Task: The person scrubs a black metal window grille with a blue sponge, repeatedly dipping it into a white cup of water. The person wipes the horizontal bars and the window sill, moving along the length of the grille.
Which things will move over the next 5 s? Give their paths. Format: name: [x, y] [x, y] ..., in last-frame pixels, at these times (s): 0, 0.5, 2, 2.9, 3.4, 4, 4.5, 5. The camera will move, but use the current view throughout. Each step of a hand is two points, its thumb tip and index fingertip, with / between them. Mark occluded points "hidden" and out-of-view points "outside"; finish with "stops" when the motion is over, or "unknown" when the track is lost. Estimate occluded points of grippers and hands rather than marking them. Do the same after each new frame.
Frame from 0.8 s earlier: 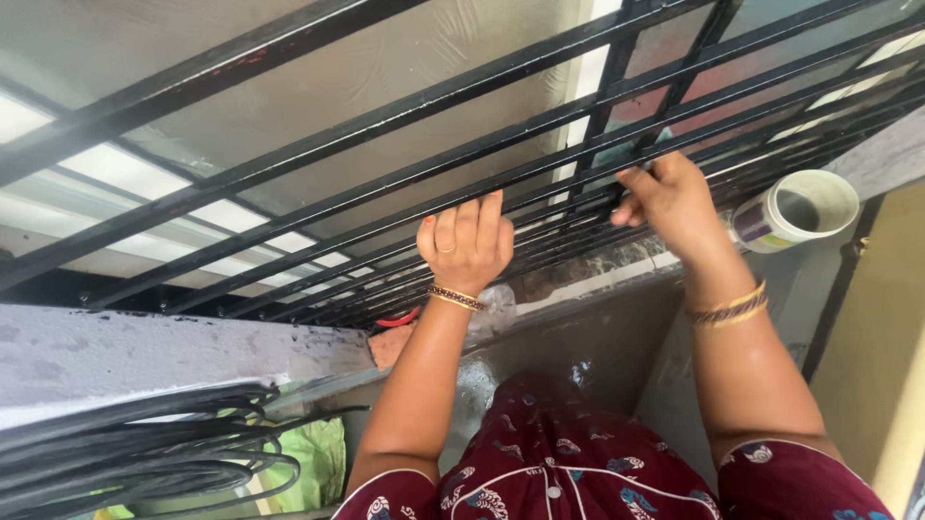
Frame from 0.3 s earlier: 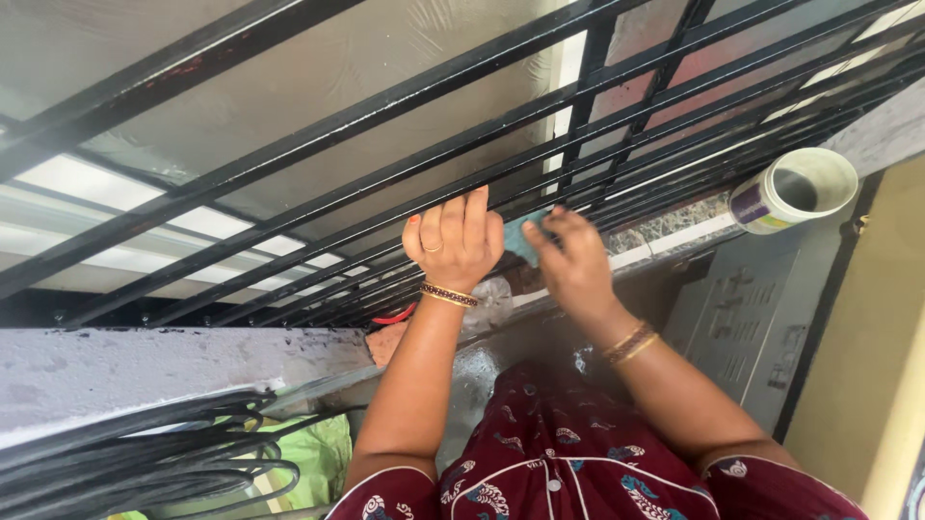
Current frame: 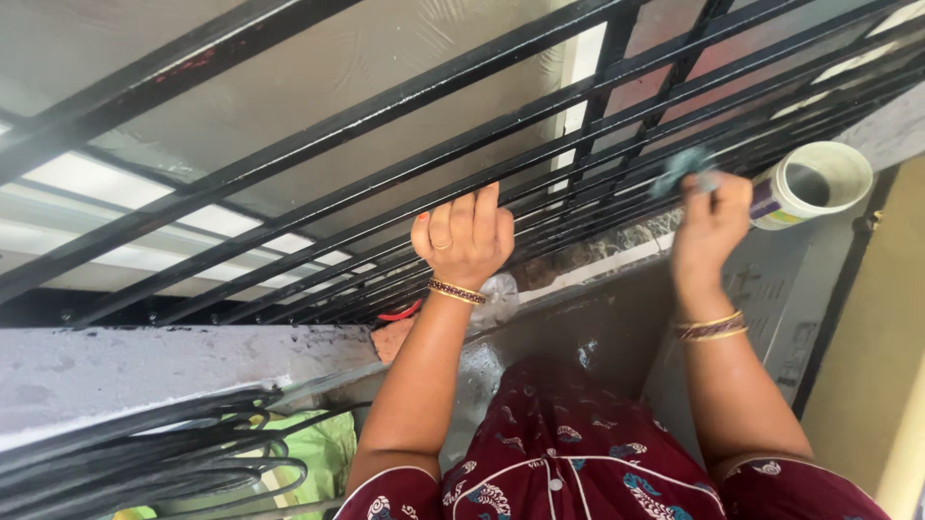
blue sponge: [682, 170] [619, 186] [625, 179] [602, 203] [582, 236] [577, 231] [607, 208] [771, 201]
left hand: [492, 199]/[489, 178] [490, 197]/[490, 172] [491, 194]/[491, 172] [491, 193]/[488, 169] [490, 193]/[490, 169] [493, 194]/[493, 169] [490, 190]/[487, 167] [494, 177]/[496, 155]
right hand: [683, 178]/[690, 181] [605, 202]/[613, 185] [617, 181]/[631, 186] [604, 210]/[603, 189] [585, 228]/[598, 214] [572, 232]/[579, 217] [611, 220]/[618, 198] [759, 209]/[772, 189]

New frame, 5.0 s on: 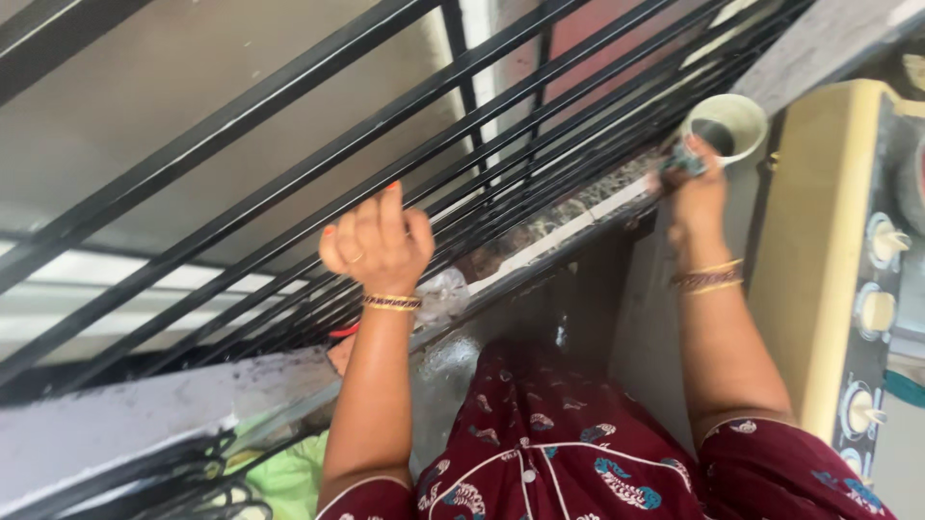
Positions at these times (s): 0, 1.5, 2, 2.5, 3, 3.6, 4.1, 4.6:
blue sponge: [682, 159] hidden hidden [747, 99] [601, 205] [614, 131] [527, 116] [663, 17]
left hand: [397, 201]/[389, 181] [395, 218]/[382, 205] [387, 222]/[381, 202] [395, 225]/[386, 205] [397, 220]/[389, 199] [400, 213]/[393, 190] stops
right hand: [674, 169]/[680, 148] [718, 66]/[725, 90] [724, 78]/[737, 94] [729, 105]/[749, 86] [601, 196]/[604, 194] [613, 118]/[638, 122] [508, 137]/[525, 105] [676, 12]/outside

